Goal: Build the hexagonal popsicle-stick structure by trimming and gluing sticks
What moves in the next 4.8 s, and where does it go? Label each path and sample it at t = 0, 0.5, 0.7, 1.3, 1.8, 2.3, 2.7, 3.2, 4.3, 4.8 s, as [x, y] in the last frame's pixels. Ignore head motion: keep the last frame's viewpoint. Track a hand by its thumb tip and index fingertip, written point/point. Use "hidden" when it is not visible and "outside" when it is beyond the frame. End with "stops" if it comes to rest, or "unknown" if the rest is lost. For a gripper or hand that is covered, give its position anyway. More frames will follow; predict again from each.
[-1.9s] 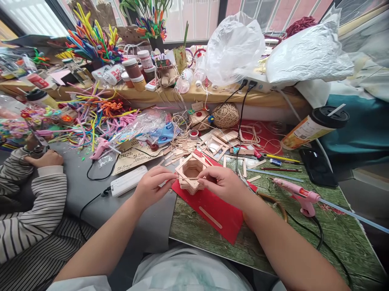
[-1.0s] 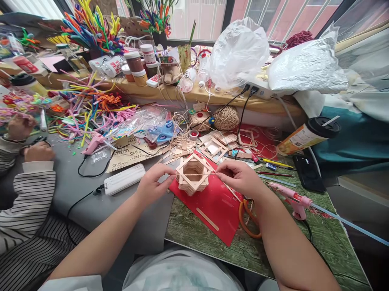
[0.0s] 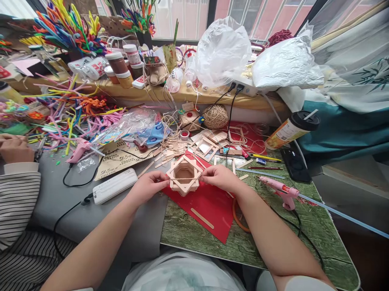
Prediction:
right hand: [200, 179]/[203, 184] [200, 182]/[205, 187] [200, 182]/[204, 187] [199, 182]/[201, 185] [202, 188]/[205, 189] [202, 180]/[206, 184] stops

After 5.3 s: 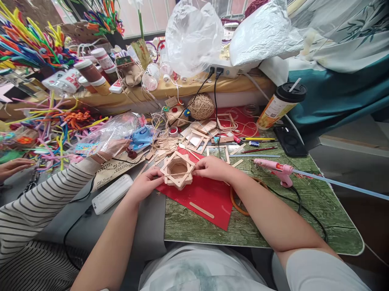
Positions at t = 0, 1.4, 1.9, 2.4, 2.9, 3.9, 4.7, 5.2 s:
star-shaped popsicle-stick structure: [178, 170] [180, 163] [180, 163] [180, 161] [182, 160] [178, 161] stops
piece of jute twine: [178, 174] [198, 151] hidden hidden hidden hidden hidden [189, 161]
left hand: [167, 178]/[163, 181] [168, 164]/[165, 165] [167, 163]/[163, 165] [167, 162]/[164, 164] [169, 162]/[165, 165] [164, 168]/[164, 170] [159, 168]/[160, 168] [144, 157]/[147, 162]
right hand: [194, 175]/[196, 177] [193, 155]/[201, 161] [192, 154]/[198, 160] [192, 155]/[197, 160] [194, 152]/[196, 158] [193, 166]/[196, 168] [195, 164]/[197, 166] [195, 167]/[198, 172]

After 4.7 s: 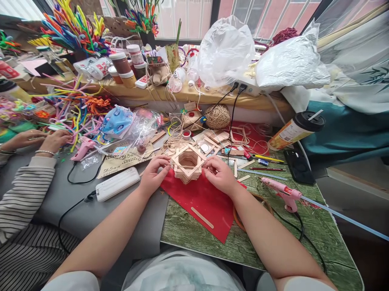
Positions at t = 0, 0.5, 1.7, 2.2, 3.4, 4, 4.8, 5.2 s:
piece of jute twine: hidden [203, 166] [185, 172] [184, 170] [184, 172] [184, 171] stops
left hand: [170, 166]/[170, 167] [159, 154]/[161, 159] [169, 154]/[172, 157] [170, 154]/[172, 158] [175, 156]/[174, 160] [176, 157]/[174, 162] [169, 154]/[172, 158] [170, 152]/[172, 157]
right hand: [205, 170]/[207, 172] [208, 173]/[209, 178] [197, 186]/[202, 192] [196, 186]/[201, 193] [195, 185]/[202, 192] [195, 183]/[200, 190] [200, 179]/[208, 188] [199, 183]/[205, 191]

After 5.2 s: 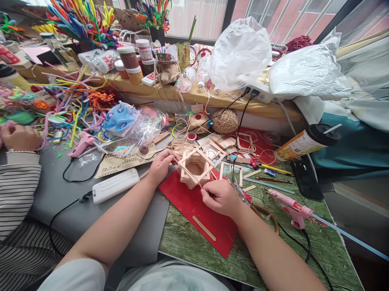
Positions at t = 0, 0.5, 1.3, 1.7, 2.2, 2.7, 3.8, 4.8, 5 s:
star-shaped popsicle-stick structure: [194, 168] [194, 168] [195, 169] [191, 174] [179, 173] [189, 173] stops
left hand: [174, 156]/[175, 161] [173, 155]/[175, 160] [179, 159]/[181, 162] [179, 167]/[182, 169] [170, 168]/[175, 168] [176, 175]/[179, 175] [173, 164]/[173, 163] [169, 174]/[169, 174] [169, 173]/[172, 172]
right hand: [204, 192]/[210, 201] [209, 190]/[213, 200] [199, 181]/[198, 171] [178, 177]/[183, 159] [178, 177]/[188, 162] [197, 188]/[202, 174] [206, 180]/[201, 178] [197, 184]/[197, 183] [197, 185]/[197, 183]

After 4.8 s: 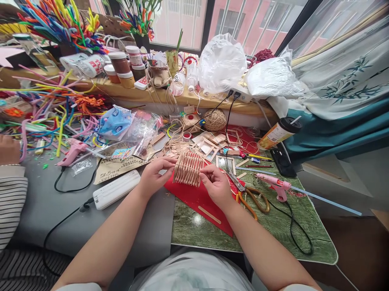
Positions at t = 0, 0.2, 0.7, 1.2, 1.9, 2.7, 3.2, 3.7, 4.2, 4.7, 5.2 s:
star-shaped popsicle-stick structure: [189, 168] [189, 168] [190, 167] [190, 165] [192, 166] [193, 167] [191, 163] [182, 154] [181, 156] [183, 157] [181, 154]
piece of jute twine: [188, 170] [189, 169] [191, 169] [193, 168] [196, 171] [195, 169] [193, 165] [184, 160] [185, 174] [182, 176] [179, 178]
left hand: [174, 169]/[174, 169] [174, 169]/[176, 168] [178, 175]/[180, 167] [190, 181]/[178, 164] [195, 186]/[179, 157] [194, 185]/[179, 157] [193, 181]/[177, 155] [181, 163]/[169, 151] [181, 162]/[168, 150] [176, 160]/[170, 152] [172, 159]/[169, 149]
right hand: [201, 174]/[201, 174] [201, 175]/[201, 174] [202, 175]/[201, 173] [204, 174]/[201, 171] [206, 181]/[201, 176] [208, 182]/[201, 173] [203, 179]/[197, 167] [193, 172]/[184, 160] [192, 180]/[185, 167] [184, 186]/[179, 168] [184, 192]/[179, 174]

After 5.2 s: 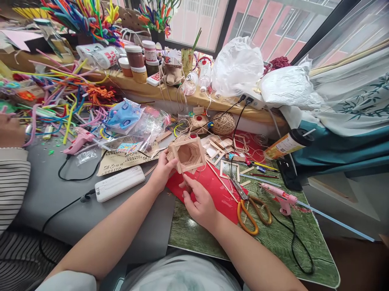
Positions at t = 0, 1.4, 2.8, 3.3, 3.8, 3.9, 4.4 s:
star-shaped popsicle-stick structure: [187, 154] [186, 155] [190, 160] [191, 180] [192, 196] [193, 200] [197, 192]
piece of jute twine: [184, 179] [186, 180] hidden hidden hidden hidden [208, 165]
left hand: [178, 158]/[175, 148] [168, 154]/[187, 154] [173, 156]/[190, 156] [172, 171]/[191, 169] [175, 184]/[193, 170] [177, 189]/[194, 172] [182, 188]/[195, 168]
right hand: [187, 193]/[184, 175] [188, 183]/[184, 184] [188, 181]/[185, 179] unknown

